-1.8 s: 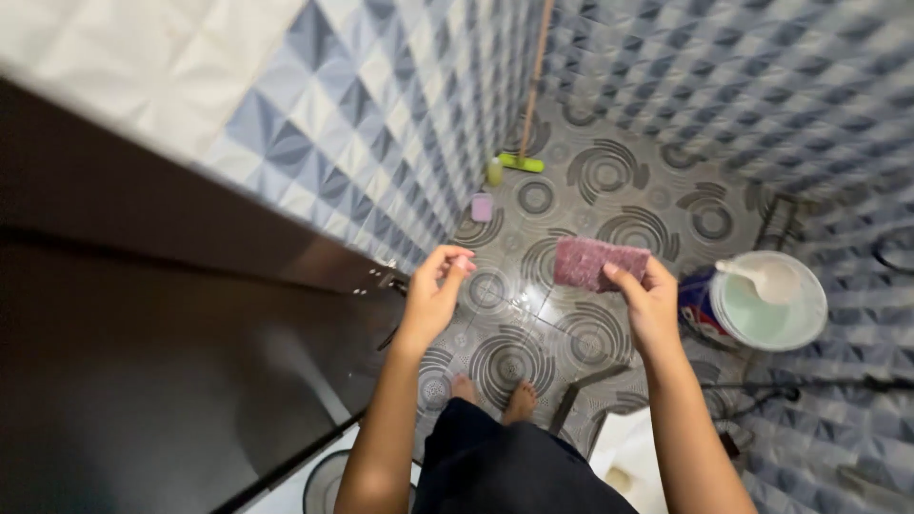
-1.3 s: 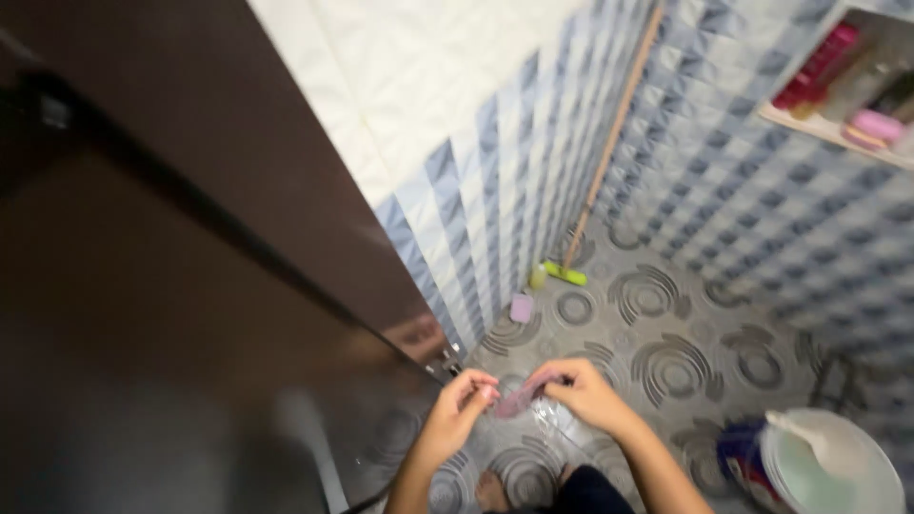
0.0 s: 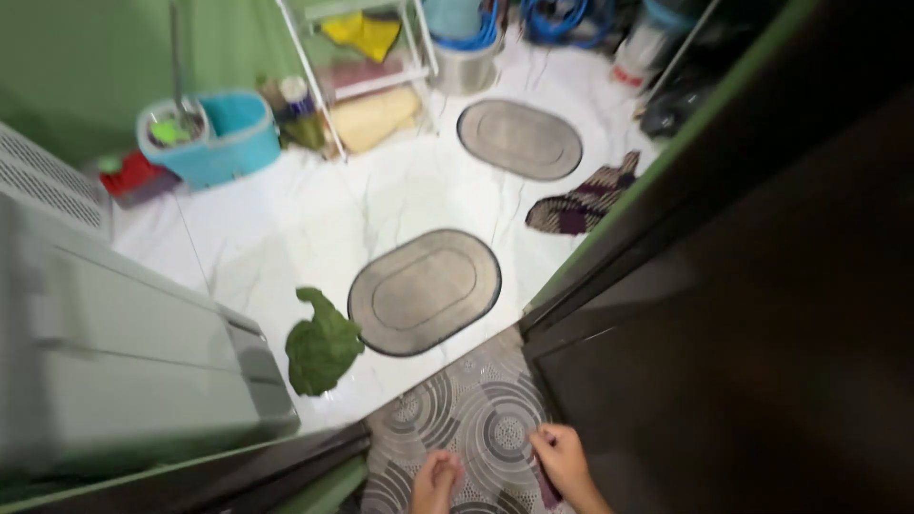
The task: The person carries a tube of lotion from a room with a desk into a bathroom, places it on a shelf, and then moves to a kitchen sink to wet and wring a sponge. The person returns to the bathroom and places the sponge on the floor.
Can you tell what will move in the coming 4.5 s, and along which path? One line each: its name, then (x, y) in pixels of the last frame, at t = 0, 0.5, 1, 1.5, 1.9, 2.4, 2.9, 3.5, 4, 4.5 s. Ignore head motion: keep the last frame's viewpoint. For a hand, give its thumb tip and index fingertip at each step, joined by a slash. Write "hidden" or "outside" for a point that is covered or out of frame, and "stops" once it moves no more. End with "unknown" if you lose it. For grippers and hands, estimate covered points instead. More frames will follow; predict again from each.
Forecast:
maroon scouring sponge: (547, 478) (513, 434) (499, 408) (490, 383) (499, 288) outside outside outside outside outside
left hand: (453, 455)/(455, 454) (478, 419)/(477, 415) (483, 424)/(483, 423) (450, 358)/(472, 362) (448, 204)/(453, 197) outside outside outside outside outside
right hand: (531, 435)/(542, 451) (500, 406)/(505, 383) (495, 404)/(499, 399) (476, 357)/(476, 353) (481, 248)/(477, 233) outside outside outside outside outside

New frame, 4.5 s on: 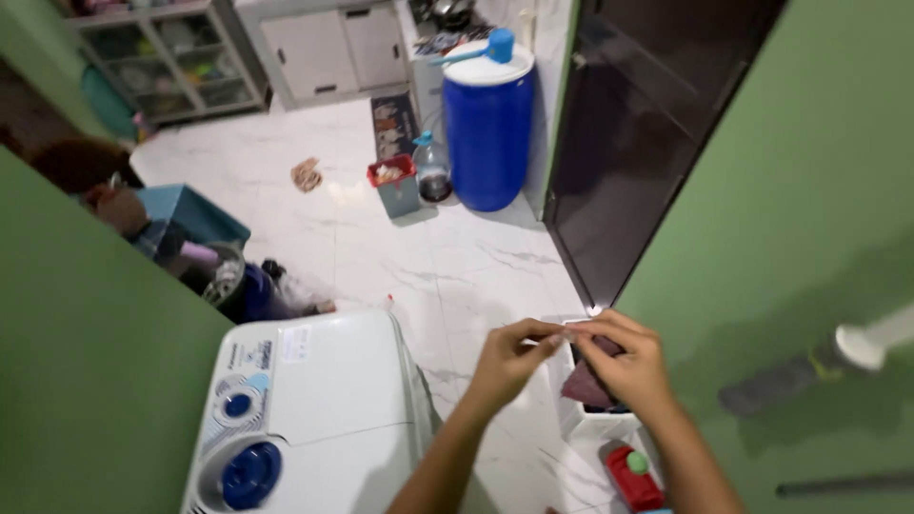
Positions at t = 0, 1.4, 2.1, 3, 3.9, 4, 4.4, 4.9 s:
maroon scouring sponge: (590, 377) (422, 152) (395, 148) (313, 255) outside outside outside outside
left hand: (558, 343)/(564, 332) (376, 155)/(378, 159) (373, 156)/(376, 158) (326, 256)/(312, 265) outside outside outside outside
right hand: (580, 339)/(576, 327) (414, 133)/(415, 136) (389, 135)/(390, 137) (285, 255)/(292, 260) outside outside outside outside

